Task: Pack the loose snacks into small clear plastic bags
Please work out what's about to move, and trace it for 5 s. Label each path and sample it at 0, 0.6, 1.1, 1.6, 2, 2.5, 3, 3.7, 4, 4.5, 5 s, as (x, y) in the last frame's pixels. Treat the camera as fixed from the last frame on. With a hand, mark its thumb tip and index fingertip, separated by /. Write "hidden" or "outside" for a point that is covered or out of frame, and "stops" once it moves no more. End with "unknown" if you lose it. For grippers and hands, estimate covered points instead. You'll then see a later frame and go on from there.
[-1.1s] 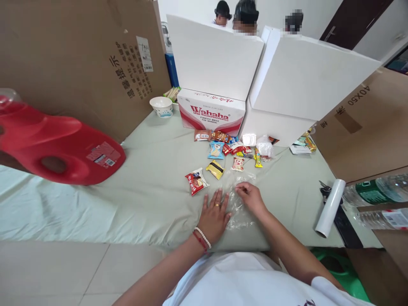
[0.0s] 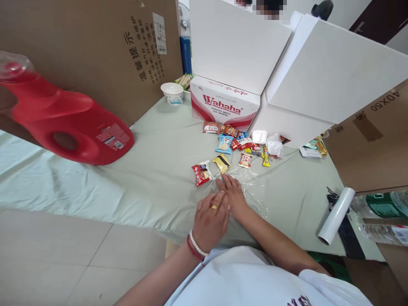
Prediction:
clear plastic bag: (247, 192) (250, 196) (251, 195) (246, 200) (234, 208) (235, 213) (241, 203) (242, 195) (241, 195) (241, 194) (234, 188)
red and white snack packet: (203, 173) (203, 173) (203, 173) (194, 171) (241, 178) (235, 201) (238, 200) (238, 200) (233, 198) (238, 194) (232, 189)
left hand: (226, 207)/(227, 196) (231, 182)/(237, 184) (231, 201)/(231, 189) (229, 225)/(231, 191) (219, 224)/(226, 189) (211, 218)/(220, 185) (215, 221)/(218, 224) (219, 189)/(214, 190) (211, 192)/(212, 190) (238, 197)/(243, 191) (235, 197)/(239, 192)
right hand: (219, 194)/(216, 181) (230, 193)/(226, 184) (251, 213)/(236, 211) (192, 178)/(197, 163) (241, 183)/(236, 171) (242, 202)/(238, 189) (267, 224)/(264, 228) (238, 176)/(236, 175) (245, 209)/(231, 209) (253, 197)/(246, 192) (237, 187)/(234, 189)

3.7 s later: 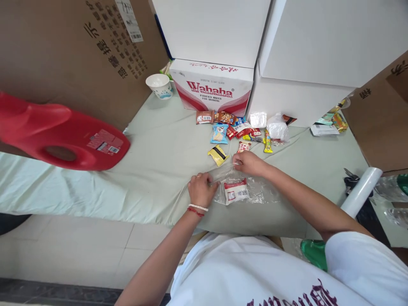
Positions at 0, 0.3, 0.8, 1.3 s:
clear plastic bag: (241, 187) (239, 187) (239, 187) (229, 181)
red and white snack packet: (236, 191) (232, 190) (237, 186) (229, 181)
left hand: (218, 182)/(212, 183) (209, 185)/(210, 184) (236, 189)/(242, 183) (233, 190)/(237, 183)
right hand: (236, 167)/(234, 166) (244, 201)/(230, 201) (252, 189)/(244, 184) (233, 179)/(231, 182)

